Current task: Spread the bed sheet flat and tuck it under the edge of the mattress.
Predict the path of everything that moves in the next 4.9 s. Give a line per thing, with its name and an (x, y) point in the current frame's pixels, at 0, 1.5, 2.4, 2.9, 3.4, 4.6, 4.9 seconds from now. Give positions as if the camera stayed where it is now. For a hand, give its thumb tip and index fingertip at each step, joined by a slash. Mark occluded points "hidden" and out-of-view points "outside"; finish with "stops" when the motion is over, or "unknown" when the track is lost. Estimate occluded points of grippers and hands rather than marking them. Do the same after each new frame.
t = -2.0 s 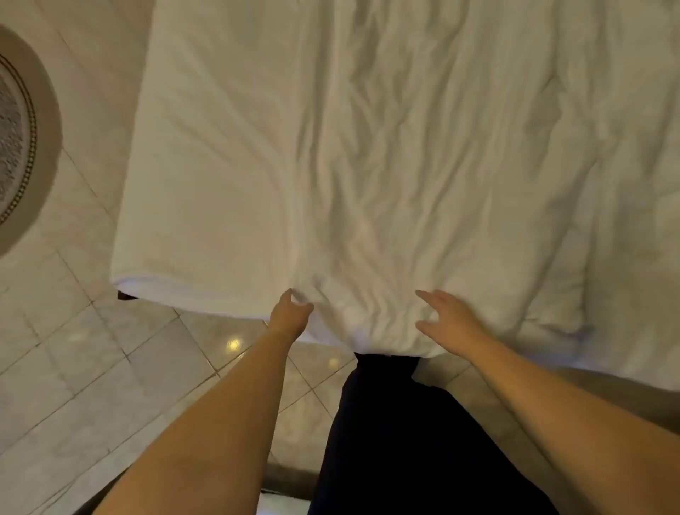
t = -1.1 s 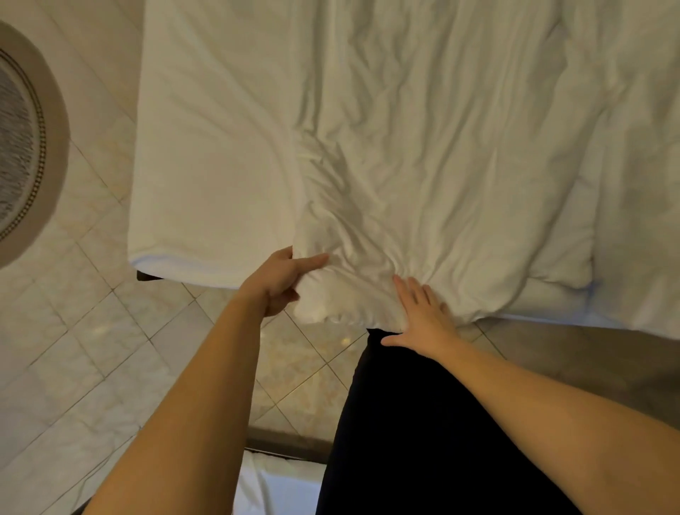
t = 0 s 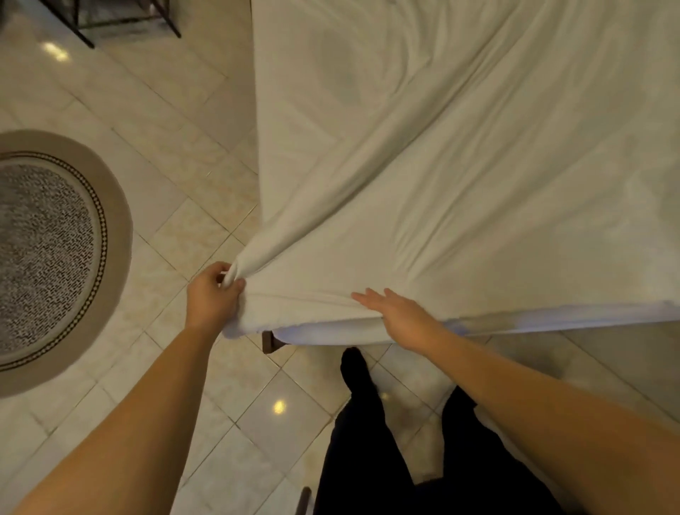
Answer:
white bed sheet: (499, 175) (537, 107) (537, 107) (537, 107) (537, 107) outside outside
left hand: (241, 280)/(240, 272) (454, 273)/(439, 244) outside outside outside outside outside
right hand: (402, 309)/(357, 289) (626, 320)/(632, 282) outside outside outside outside outside

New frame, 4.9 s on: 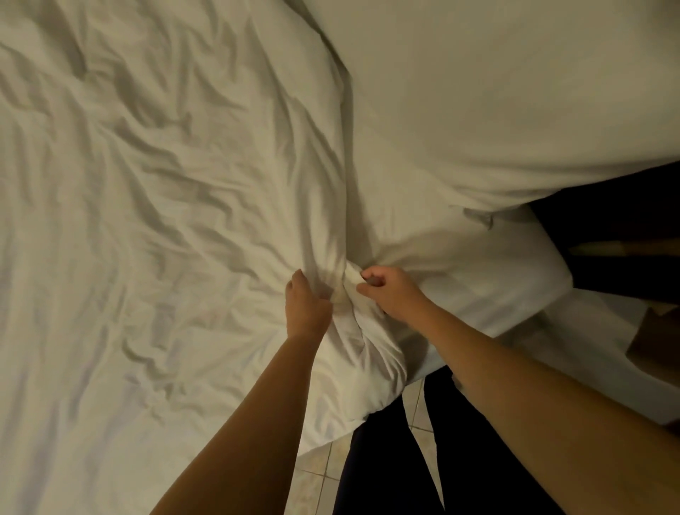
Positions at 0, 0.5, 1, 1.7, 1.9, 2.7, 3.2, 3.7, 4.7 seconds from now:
white bed sheet: (154, 250) (162, 225) (162, 229) (167, 242) (214, 216) (222, 226) (232, 219) (234, 230) (186, 231)
left hand: (323, 295)/(312, 283) (356, 264)/(337, 251) (397, 312)/(384, 275) (457, 357)/(466, 304) (532, 336)/(534, 300) (548, 190)/(523, 206) (541, 218)/(519, 231) (514, 271)/(487, 228) (427, 209)/(396, 179)
right hand: (358, 287)/(360, 284) (412, 296)/(409, 290) (427, 318)/(420, 304) (502, 316)/(479, 312) (549, 334)/(530, 323) outside/(674, 327) (632, 299)/(627, 311) (535, 304)/(537, 276) (580, 269)/(582, 208)

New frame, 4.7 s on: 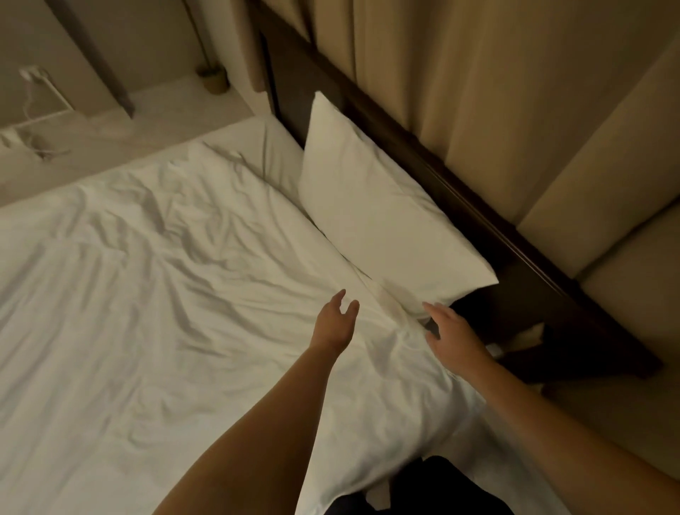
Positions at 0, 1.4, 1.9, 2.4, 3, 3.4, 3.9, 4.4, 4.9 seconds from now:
white pillow: (382, 218) (388, 225) (381, 229) (382, 223) (366, 148) (278, 158) (155, 294) (131, 361) (128, 375)
left hand: (355, 301)/(343, 290) (348, 213)/(337, 226) (350, 223)/(357, 238) (354, 204)/(367, 212) (314, 123)/(334, 129) (194, 152)/(227, 155) outside/(55, 326) (17, 399)/(37, 394) (85, 439)/(90, 437)
right hand: (429, 331)/(426, 304) (363, 216)/(351, 182) (376, 217)/(357, 199) (368, 194)/(350, 185) (340, 108)/(314, 72) (237, 142)/(188, 85) (81, 319)/(60, 270) (85, 375)/(91, 333) (125, 391)/(130, 351)

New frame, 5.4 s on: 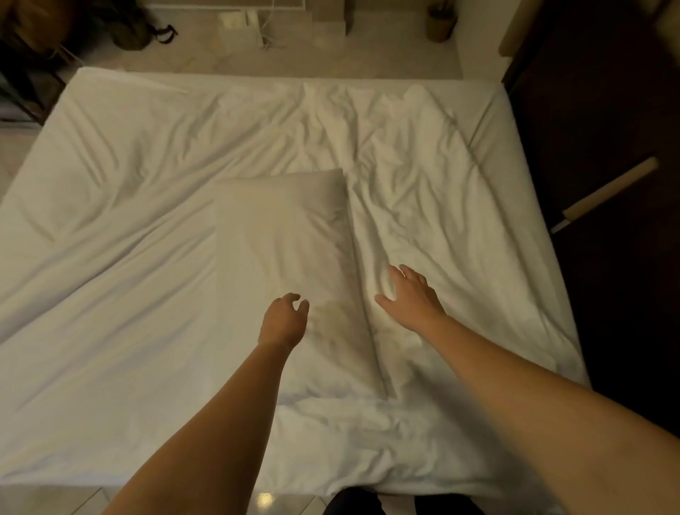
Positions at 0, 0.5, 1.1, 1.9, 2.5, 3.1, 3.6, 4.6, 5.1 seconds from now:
white bed sheet: (266, 276) (266, 276) (454, 251) (452, 245) (511, 236) (472, 271) (472, 288) (472, 311) (479, 293)
left hand: (304, 300)/(299, 296) (414, 302)/(397, 290) (571, 295)/(572, 292) (488, 277)/(459, 263) (628, 240)/(626, 246) (588, 341)/(577, 319) (562, 373)/(571, 344) (589, 418)/(604, 394) (576, 417)/(576, 395)
right hand: (378, 293)/(392, 265) (521, 345)/(534, 321) (579, 394)/(578, 384) (570, 415)/(565, 393) (641, 442)/(636, 440) (613, 458)/(620, 451) (654, 480)/(645, 470) outside (627, 503)/outside

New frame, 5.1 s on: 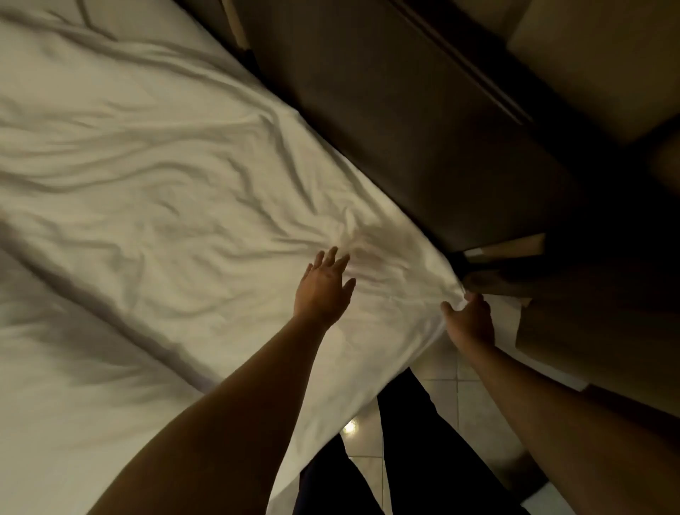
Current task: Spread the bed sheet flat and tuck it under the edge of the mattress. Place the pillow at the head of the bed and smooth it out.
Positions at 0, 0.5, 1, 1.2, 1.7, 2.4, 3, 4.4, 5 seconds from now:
white bed sheet: (186, 239) outside stops
left hand: (353, 278)/(346, 253) (258, 329)/(223, 299) outside outside outside outside outside outside outside
right hand: (444, 303)/(465, 298) (381, 296)/(400, 271) (261, 445)/(277, 378) outside/(156, 475) outside outside outside outside outside

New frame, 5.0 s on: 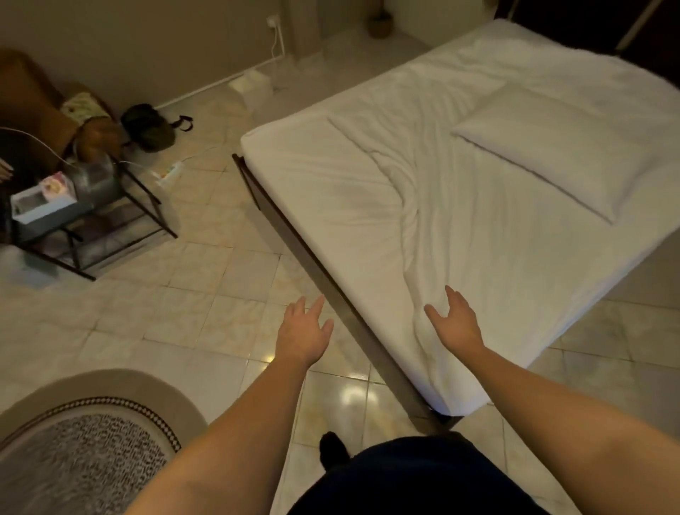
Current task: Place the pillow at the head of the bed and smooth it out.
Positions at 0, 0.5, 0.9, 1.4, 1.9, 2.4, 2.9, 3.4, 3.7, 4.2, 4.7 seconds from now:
white bed sheet: (521, 196) (521, 196) (521, 196) (521, 196) (521, 196) (521, 196) (462, 200) (458, 204) (453, 192) (435, 187) (420, 196)
left hand: (329, 317)/(320, 295) (284, 266)/(280, 246) (288, 203)/(286, 188) (308, 148)/(309, 138) (311, 129)/(318, 125) (350, 142)/(357, 137) (375, 144)/(385, 135) (379, 133)/(381, 137) (352, 121)/(351, 124) (312, 113)/(318, 112) (292, 150)/(307, 143)
right hand: (427, 306)/(449, 289) (373, 264)/(397, 251) (363, 219)/(385, 215) (362, 176)/(381, 172) (346, 157)/(364, 156) (369, 157)/(381, 150) (392, 166)/(405, 159) (395, 168)/(397, 168) (367, 159)/(366, 162) (340, 160)/(343, 162) (318, 180)/(332, 173)

